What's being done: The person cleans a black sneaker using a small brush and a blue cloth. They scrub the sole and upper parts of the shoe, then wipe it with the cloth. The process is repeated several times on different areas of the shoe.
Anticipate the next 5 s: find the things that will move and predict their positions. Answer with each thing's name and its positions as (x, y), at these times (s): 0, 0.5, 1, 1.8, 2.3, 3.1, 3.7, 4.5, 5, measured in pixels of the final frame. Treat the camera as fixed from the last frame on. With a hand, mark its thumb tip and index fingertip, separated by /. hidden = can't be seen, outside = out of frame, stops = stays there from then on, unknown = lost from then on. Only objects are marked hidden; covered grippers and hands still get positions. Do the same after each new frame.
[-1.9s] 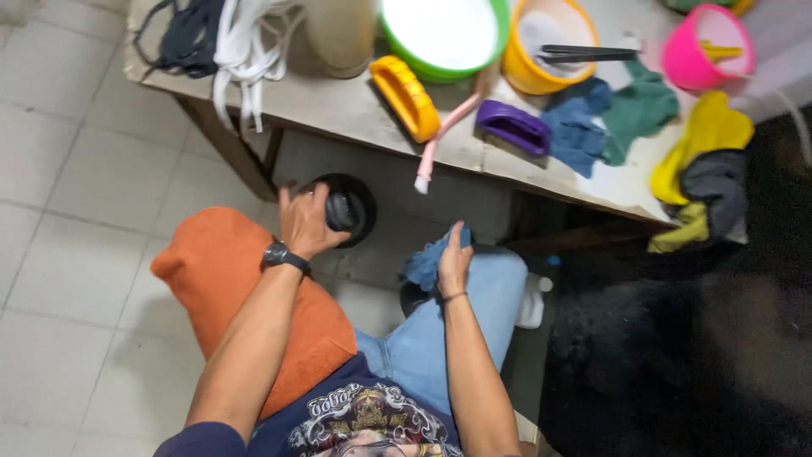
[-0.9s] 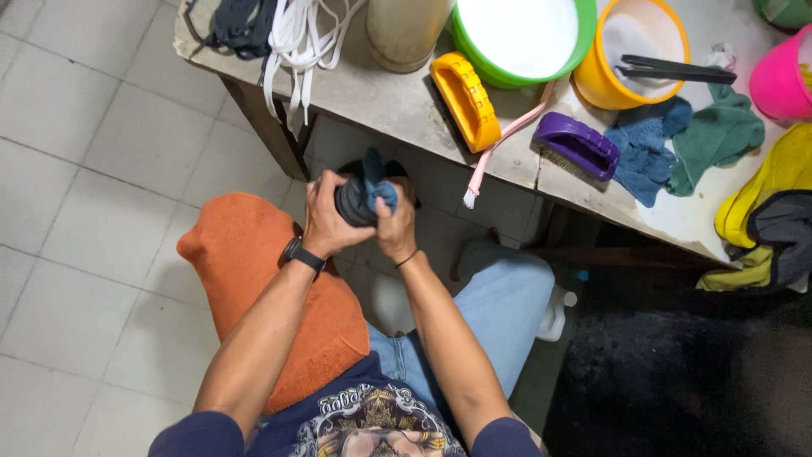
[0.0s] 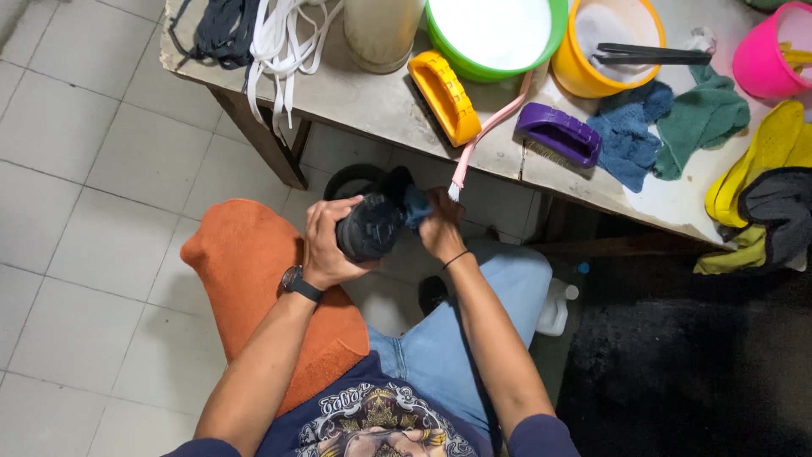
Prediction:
black sneaker: (374, 222) (370, 233) (361, 250) (333, 260) (331, 262) (323, 270) (327, 266) (317, 265) (324, 263)
blue cloth: (417, 207) (403, 207) (424, 225) (378, 209) (371, 211) (364, 203) (414, 220) (370, 217) (385, 220)
left hand: (379, 252)/(351, 218) (384, 254)/(371, 216) (359, 295)/(326, 251) (335, 308)/(293, 270) (335, 309)/(289, 267) (331, 321)/(280, 272) (323, 322)/(273, 275) stops
right hand: (426, 215)/(423, 199) (352, 221)/(351, 216) (433, 189)/(431, 193) (388, 184)/(389, 186) (372, 193)/(380, 195) (373, 177)/(377, 180) (411, 208)/(420, 217) (365, 206)/(372, 199) (385, 203)/(387, 208)

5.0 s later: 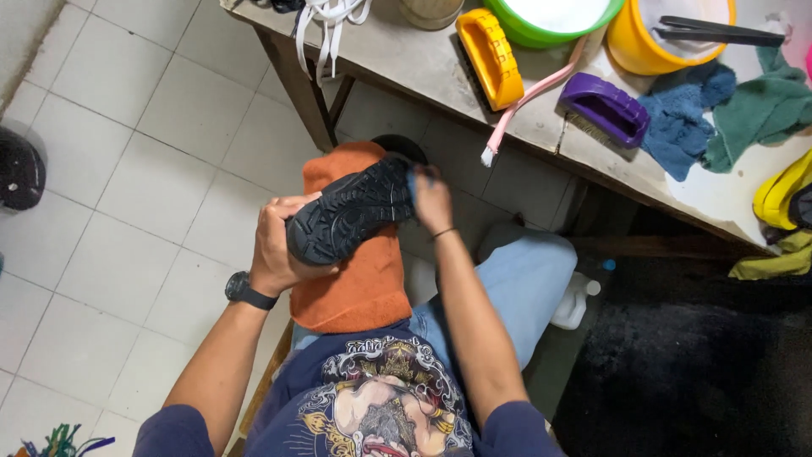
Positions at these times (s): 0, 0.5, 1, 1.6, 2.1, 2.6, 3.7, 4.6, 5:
black sneaker: (351, 211) (345, 214) (344, 211) (340, 217) (349, 212) (355, 214) (361, 232) (378, 224) (373, 222)
blue cloth: (414, 184) (378, 211) (401, 192) (374, 194) (425, 190) (433, 195) (421, 239) (699, 142) (699, 142)
small black toothbrush: (721, 29) (721, 29) (721, 29) (721, 29) (721, 29) (721, 29) (721, 29) (691, 20) (741, 16)
left hand: (348, 266)/(303, 215) (356, 261)/(310, 214) (350, 260)/(300, 212) (350, 265)/(302, 215) (345, 264)/(300, 209) (344, 267)/(304, 212) (337, 303)/(321, 218) (349, 229)/(322, 241) (350, 215)/(308, 233)
right hand: (416, 166)/(417, 173) (377, 199)/(383, 196) (397, 196)/(399, 179) (378, 209)/(379, 196) (427, 179)/(427, 181) (444, 191)/(441, 186) (441, 236)/(432, 225) (698, 24)/(702, 27) (765, 30)/(770, 31)

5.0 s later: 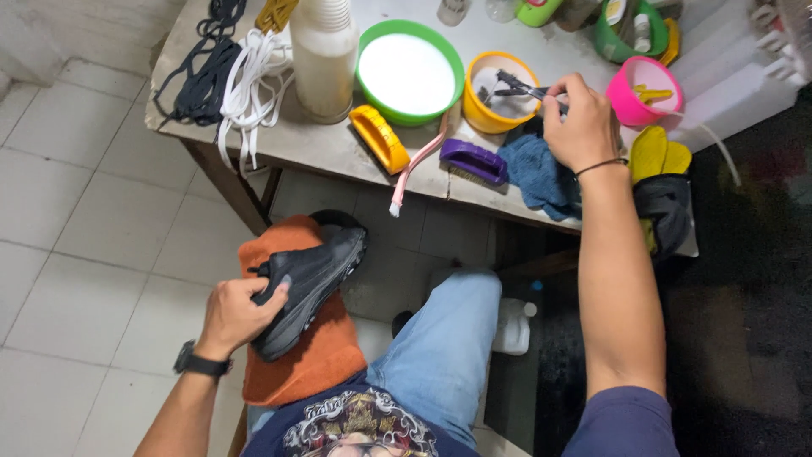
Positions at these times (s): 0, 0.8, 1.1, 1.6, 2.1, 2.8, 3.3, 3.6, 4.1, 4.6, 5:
black sneaker: (308, 287) (311, 296) (314, 297) (320, 295) (324, 294) (327, 290) (322, 292) (315, 301) (315, 302) stops
small black toothbrush: (533, 91) (380, 268) (375, 274) (391, 264) (392, 261) (389, 261) (351, 299) (336, 329) (333, 338) (353, 312) (347, 320)
left hand: (285, 285)/(247, 309) (300, 298)/(267, 326) (303, 301)/(268, 329) (303, 298)/(268, 325) (304, 300)/(267, 325) (308, 295)/(274, 321) (312, 294)/(282, 318) (309, 297)/(272, 322) (306, 299)/(270, 326) (305, 299)/(274, 326) (305, 302)/(279, 329)
right hand: (549, 99)/(553, 98) (366, 258)/(385, 265) (362, 266)/(377, 274) (381, 253)/(390, 263) (374, 253)/(388, 260) (370, 254)/(384, 259) (340, 294)/(356, 304) (322, 321)/(341, 327) (319, 331)/(334, 342) (339, 304)/(356, 315) (335, 309)/(347, 324)

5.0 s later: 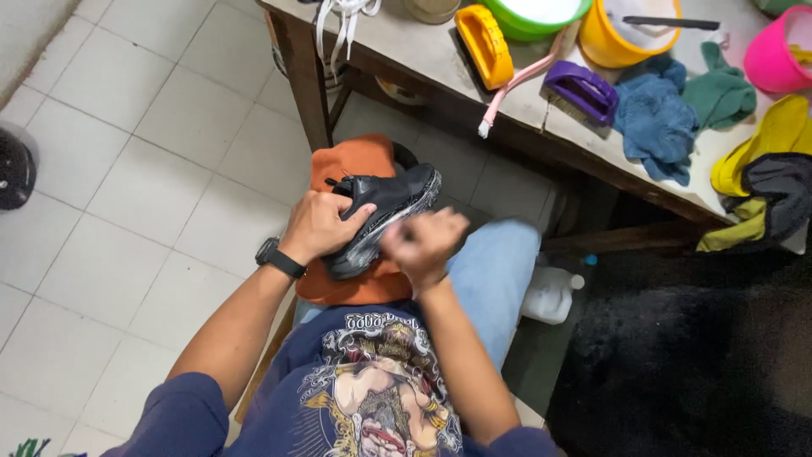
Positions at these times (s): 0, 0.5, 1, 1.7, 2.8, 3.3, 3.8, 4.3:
small black toothbrush: (406, 234) (387, 254) (435, 220) (398, 251) (401, 251) (404, 246) (436, 211) (457, 181)
right hand: (396, 221)/(404, 238) (378, 240)/(388, 256) (429, 207)/(438, 221) (390, 235)/(397, 254) (396, 233)/(403, 252) (398, 229)/(406, 246) (425, 196)/(433, 213) (447, 169)/(450, 179)

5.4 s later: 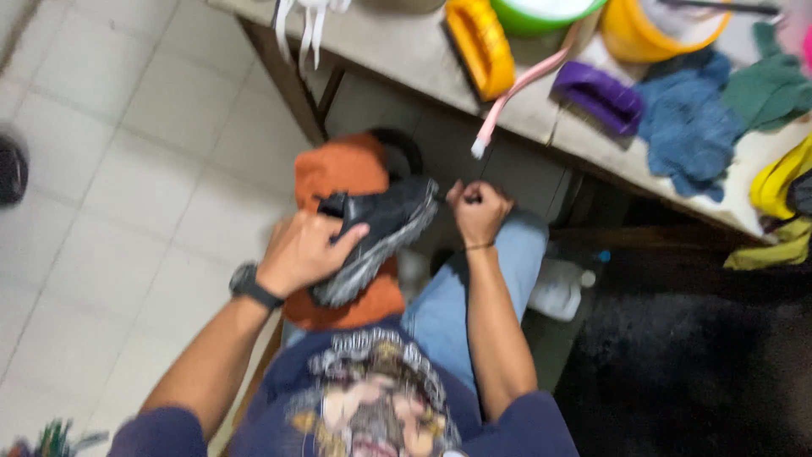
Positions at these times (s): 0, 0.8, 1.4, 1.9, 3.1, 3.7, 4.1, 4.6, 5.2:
black sneaker: (377, 232) (366, 229) (366, 229) (363, 232) (365, 229) (362, 227) (358, 229) (360, 221) (355, 235)
small black toothbrush: (467, 199) (359, 284) (336, 296) (404, 262) (399, 277) (418, 245) (422, 230) (421, 240) (445, 212)
left hand: (361, 229)/(324, 256) (356, 241)/(321, 255) (361, 235)/(334, 255) (356, 235)/(330, 254) (348, 228)/(313, 251) (342, 223)/(309, 248) (330, 222)/(298, 247) (327, 217)/(295, 250) (330, 228)/(290, 251)
right hand: (460, 185)/(466, 200) (356, 269)/(365, 281) (342, 278)/(352, 293) (400, 244)/(404, 259) (393, 259)/(398, 274) (412, 224)/(415, 244) (411, 213)/(419, 232) (416, 219)/(421, 244) (433, 196)/(442, 217)

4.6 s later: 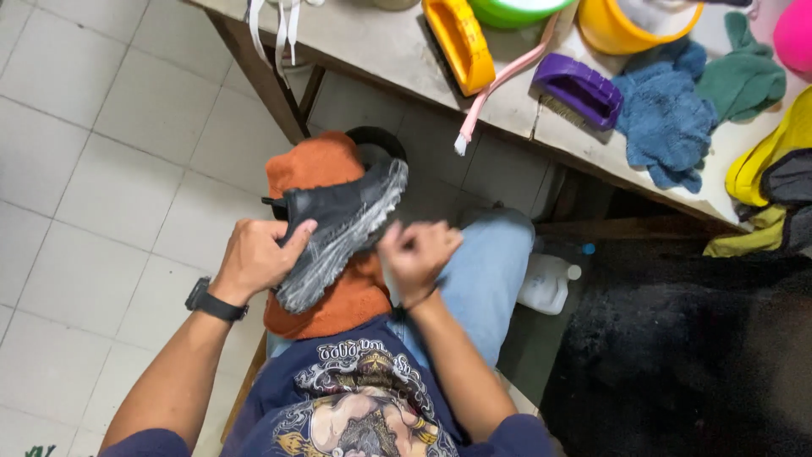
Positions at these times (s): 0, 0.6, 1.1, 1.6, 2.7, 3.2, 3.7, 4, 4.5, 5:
black sneaker: (340, 228) (335, 244) (340, 241) (352, 238) (349, 247) (334, 248) (342, 245) (348, 246) (346, 246) (349, 239)
blue cloth: (664, 127) (664, 127) (664, 127) (664, 127) (682, 161) (387, 212) (398, 217) (425, 205) (414, 208) (354, 259)
small black toothbrush: (403, 245) (426, 216) (441, 196) (462, 187) (680, 18) stops
left hand: (305, 226)/(273, 262) (309, 237)/(268, 263) (309, 235)/(270, 260) (325, 230)/(290, 254) (327, 231)/(290, 258) (318, 234)/(285, 265) (328, 242)/(293, 269) (332, 244)/(296, 267) (323, 245)/(288, 273) (335, 251)/(302, 271)
right hand: (397, 224)/(403, 249) (413, 201)/(424, 221) (427, 182)/(434, 198) (457, 172)/(473, 189) (695, 180)/(735, 167) (384, 235)/(390, 229) (381, 223)/(396, 228) (427, 187)/(429, 185) (402, 173)/(399, 185) (335, 289)/(337, 291)

